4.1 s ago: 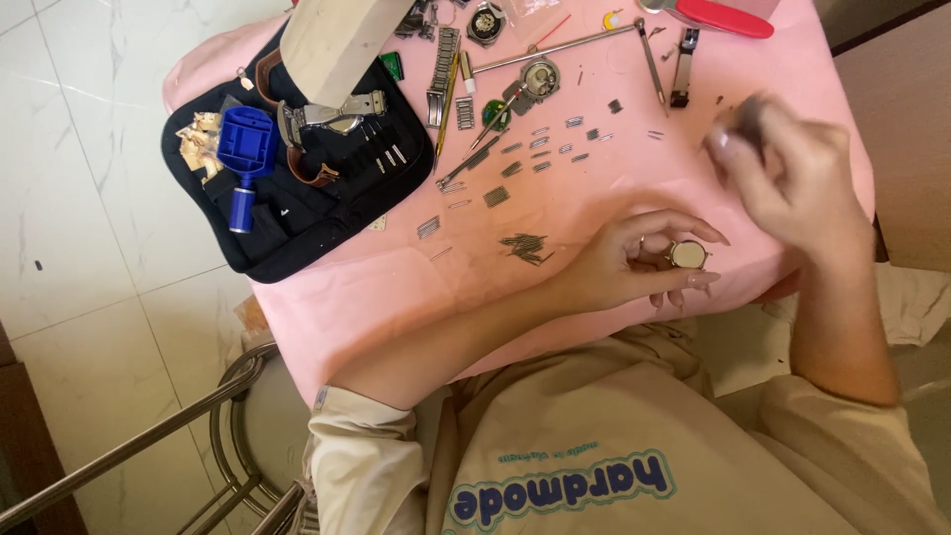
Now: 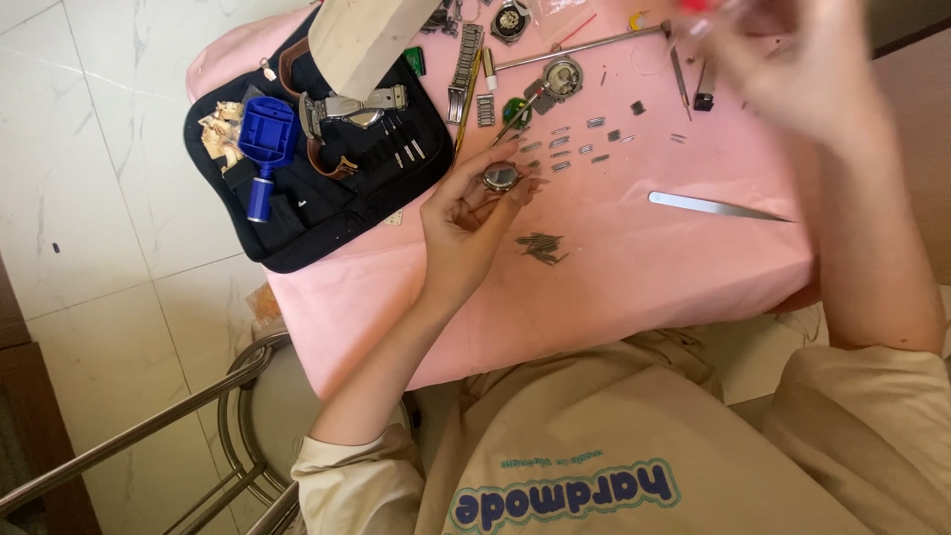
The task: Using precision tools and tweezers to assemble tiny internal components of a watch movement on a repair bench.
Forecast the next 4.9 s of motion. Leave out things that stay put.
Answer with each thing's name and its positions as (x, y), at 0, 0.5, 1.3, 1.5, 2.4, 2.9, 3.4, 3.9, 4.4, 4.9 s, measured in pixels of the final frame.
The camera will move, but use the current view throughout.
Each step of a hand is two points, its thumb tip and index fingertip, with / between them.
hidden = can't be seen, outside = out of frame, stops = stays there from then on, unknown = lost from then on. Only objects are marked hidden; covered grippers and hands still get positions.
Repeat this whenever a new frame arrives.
small round silver watch case: (501, 177) (475, 163) (462, 159) stops
red-handled case opener knife: (695, 7) (509, 142) (498, 186) (499, 186) (499, 191) stops
left hand: (522, 188)/(514, 149) (496, 174)/(481, 136) (482, 169)/(463, 125) (484, 169)/(463, 125) (482, 169)/(458, 127) (469, 167)/(452, 133) (470, 169)/(448, 139) (474, 165)/(450, 138) (474, 163)/(457, 136) (481, 173)/(459, 137)
right hand: (683, 40)/(694, 39) (519, 154)/(486, 118) (504, 184)/(469, 164) (500, 185)/(466, 163) (501, 195)/(474, 176) (501, 199)/(493, 191) (497, 197)/(466, 178) (493, 200)/(463, 176) (494, 196)/(466, 178) (490, 194)/(462, 167)

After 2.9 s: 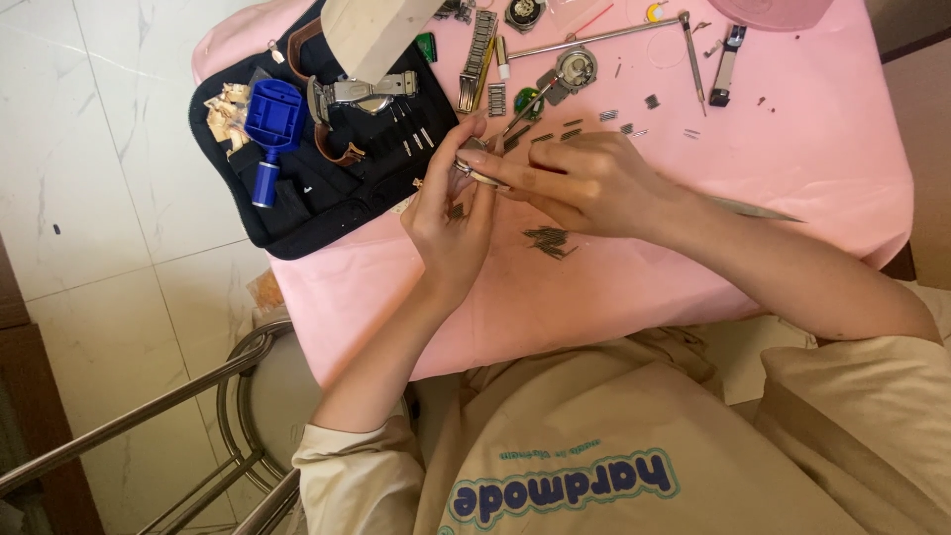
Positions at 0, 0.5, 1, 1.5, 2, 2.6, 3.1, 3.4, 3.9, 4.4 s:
red-handled case opener knife: (507, 187) (500, 190) (502, 191) (502, 192) (506, 185) (531, 171) (530, 175) (533, 172) stops
right hand: (512, 190)/(504, 182) (508, 188)/(478, 168) (504, 191)/(474, 165) (505, 186)/(478, 167) (502, 184)/(475, 155) (516, 173)/(486, 140) (520, 176)/(485, 148) (524, 172)/(489, 144) (528, 160)/(501, 145) (525, 169)/(509, 152)

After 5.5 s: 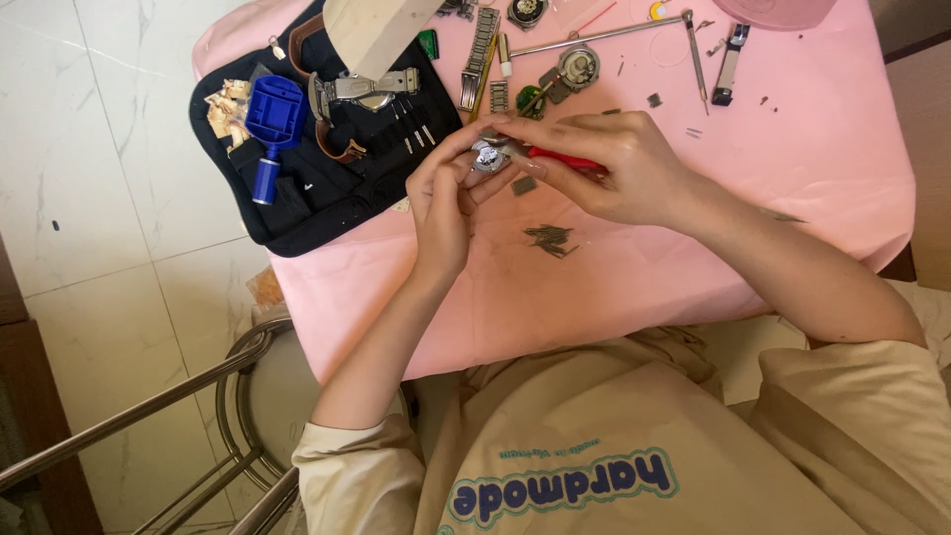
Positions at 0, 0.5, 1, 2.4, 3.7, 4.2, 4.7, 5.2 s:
small round silver watch case: (489, 155) (486, 155) (485, 152) (478, 145) (506, 167) (518, 165) (521, 162) (523, 172)
red-handled case opener knife: (550, 156) (544, 158) (529, 168) (537, 167) (548, 162) (555, 146) (565, 143) (560, 150)
left hand: (466, 164)/(489, 123) (461, 158)/(492, 120) (467, 136)/(496, 109) (455, 144)/(472, 121) (483, 153)/(485, 112) (496, 157)/(489, 104) (528, 175)/(501, 111) (536, 180)/(497, 102)
right hand: (526, 156)/(497, 129) (522, 160)/(493, 133) (518, 167)/(490, 139) (523, 186)/(504, 147) (527, 165)/(512, 144) (527, 152)/(513, 138) (525, 150)/(515, 141) (522, 162)/(520, 152)

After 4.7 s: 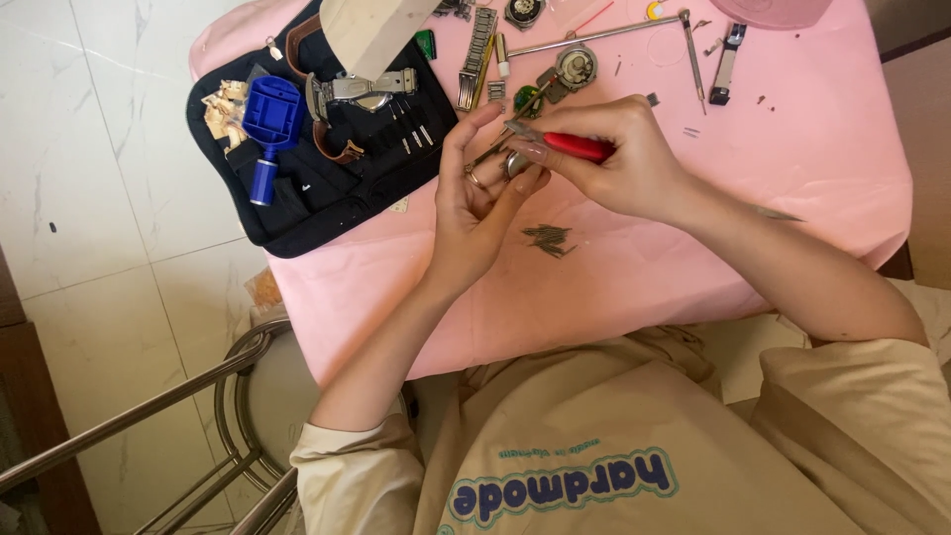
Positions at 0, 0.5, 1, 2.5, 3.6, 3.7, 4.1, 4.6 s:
small round silver watch case: (519, 162) (520, 172) (518, 174) (527, 176) (523, 198) (523, 198) (529, 181) (526, 173)
red-handled case opener knife: (562, 143) (557, 150) (554, 156) (557, 154) (559, 177) (561, 177) (556, 146) (547, 139)
left hand: (525, 175)/(498, 111) (533, 180)/(494, 102) (534, 182)/(477, 99) (526, 184)/(541, 188) (501, 189)/(532, 217) (500, 188)/(538, 212) (499, 197)/(530, 213) (496, 191)/(530, 208)
right hand: (522, 150)/(512, 141) (519, 162)/(517, 152) (520, 182)/(520, 147) (522, 168)/(532, 158) (521, 186)/(538, 198) (521, 187)/(540, 201) (531, 164)/(549, 195) (529, 148)/(550, 188)

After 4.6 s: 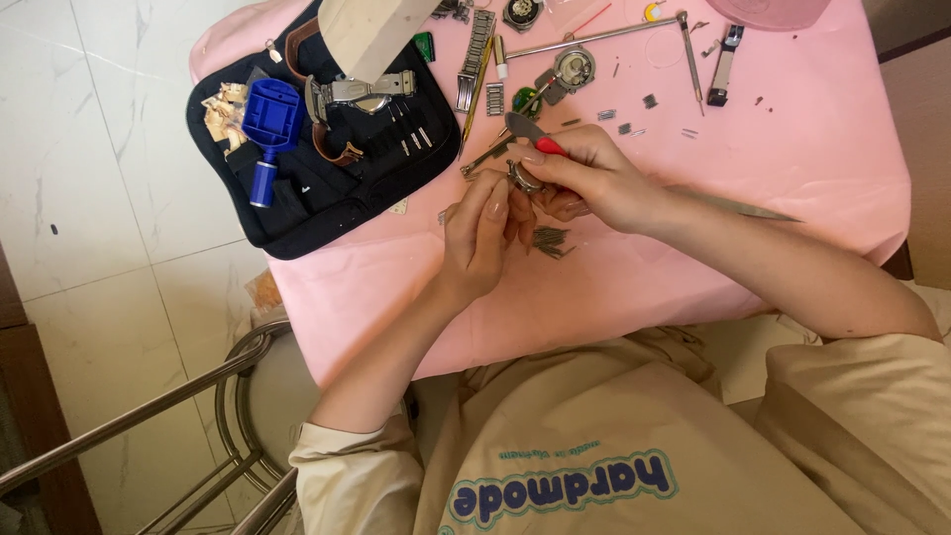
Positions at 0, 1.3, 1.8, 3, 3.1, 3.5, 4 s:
small round silver watch case: (523, 175) (529, 194) (529, 201) (517, 195) (515, 189) (518, 177) (519, 178)
red-handled case opener knife: (544, 141) (556, 162) (559, 170) (551, 175) (547, 166) (540, 147) (536, 147)
left hand: (492, 194)/(527, 210) (507, 191)/(527, 221) (510, 197)/(523, 229) (491, 187)/(512, 230) stops
right hand: (526, 151)/(546, 190) (524, 169)/(543, 200) (525, 178)/(546, 204) (515, 189)/(536, 204) (516, 180)/(535, 206) (524, 156)/(544, 202) (523, 154)/(541, 196)

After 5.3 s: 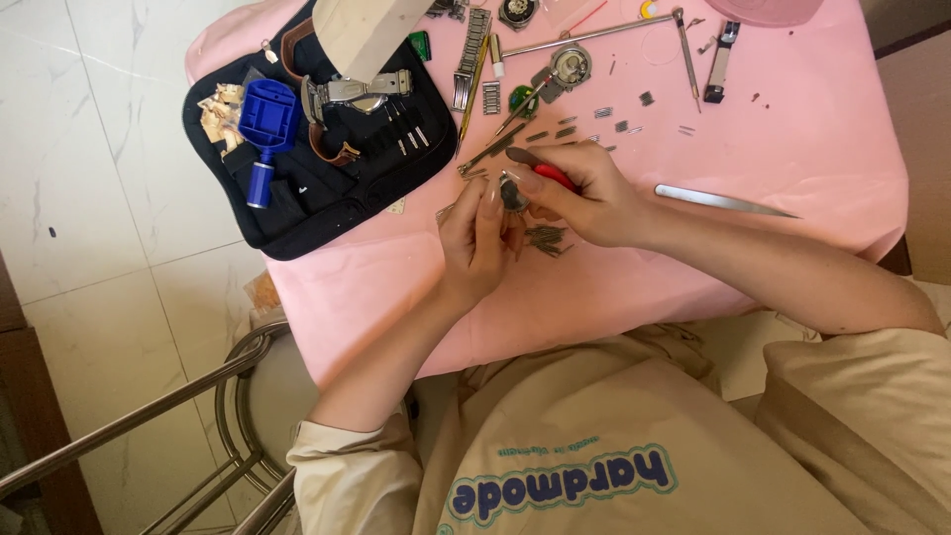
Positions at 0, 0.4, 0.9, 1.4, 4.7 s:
small round silver watch case: (511, 193) (510, 190) (511, 190) (515, 178) (761, 9)
left hand: (487, 193)/(509, 226) (485, 192)/(509, 226) (488, 193)/(511, 226) (494, 188)/(519, 215) (495, 172)/(523, 165)
right hand: (515, 174)/(536, 211) (512, 172)/(536, 207) (517, 173)/(533, 199) (516, 158)/(536, 190) outside/(830, 25)

